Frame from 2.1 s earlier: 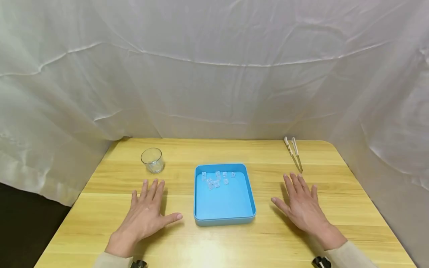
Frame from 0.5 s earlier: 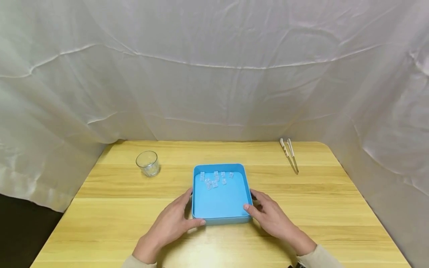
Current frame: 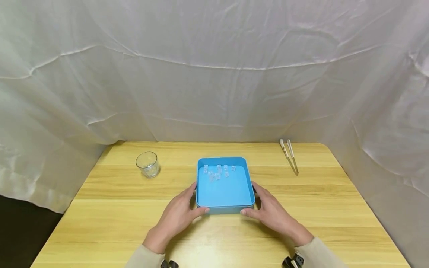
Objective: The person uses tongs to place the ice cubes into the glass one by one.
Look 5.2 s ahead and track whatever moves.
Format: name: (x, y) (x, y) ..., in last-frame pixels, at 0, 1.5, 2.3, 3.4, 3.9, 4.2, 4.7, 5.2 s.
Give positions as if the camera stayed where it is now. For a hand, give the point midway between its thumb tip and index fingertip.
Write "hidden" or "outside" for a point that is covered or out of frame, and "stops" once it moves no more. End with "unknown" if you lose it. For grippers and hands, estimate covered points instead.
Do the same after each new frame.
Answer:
blue square tray: (225, 185) (227, 163) stops
left hand: (203, 194) (208, 171) (208, 171) (184, 172) (151, 163) (147, 162) stops
right hand: (246, 194) (250, 172) (250, 172) (255, 174) (258, 175) (262, 175) (266, 173) (272, 170)

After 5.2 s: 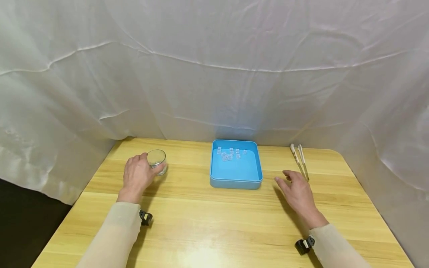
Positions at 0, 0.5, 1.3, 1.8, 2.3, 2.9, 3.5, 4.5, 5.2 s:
clear drinking glass: (157, 162) (157, 162) (157, 162) (157, 162) (159, 163) (163, 166) (169, 172) (183, 184) (197, 191)
left hand: (157, 159) (157, 159) (157, 160) (157, 159) (158, 161) (162, 164) (168, 170) (184, 181) (198, 189)
right hand: (282, 175) (297, 167) (304, 168) stops

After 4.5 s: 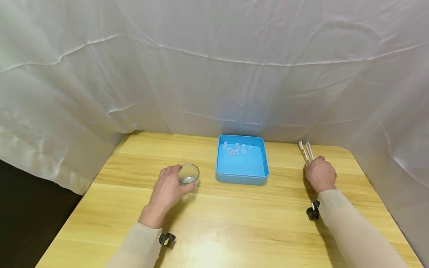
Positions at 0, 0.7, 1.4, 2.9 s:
clear drinking glass: (189, 178) (203, 186) (221, 191) (227, 195)
left hand: (190, 175) (203, 183) (221, 189) (227, 193)

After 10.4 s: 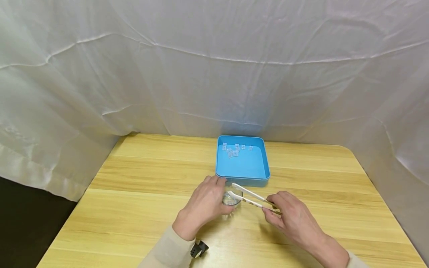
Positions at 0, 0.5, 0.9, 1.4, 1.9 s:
white-tipped metal tongs: (255, 199) (259, 181) (257, 168) (255, 161) (252, 158)
right hand: (266, 205) (270, 188) (268, 174) (266, 170) (262, 167)

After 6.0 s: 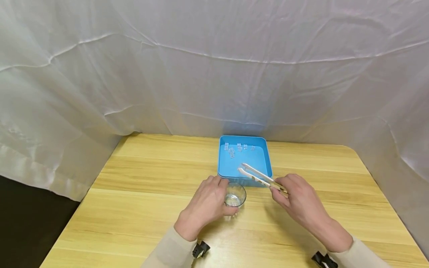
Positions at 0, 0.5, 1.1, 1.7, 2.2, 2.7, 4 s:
white-tipped metal tongs: (262, 178) (259, 195) (257, 199) (257, 198) (258, 199) (258, 199) (254, 161)
clear ice cube: (242, 167) (236, 184) (233, 191) (233, 191) (233, 200) (233, 200) hidden
right hand: (275, 186) (272, 202) (270, 206) (270, 205) unknown

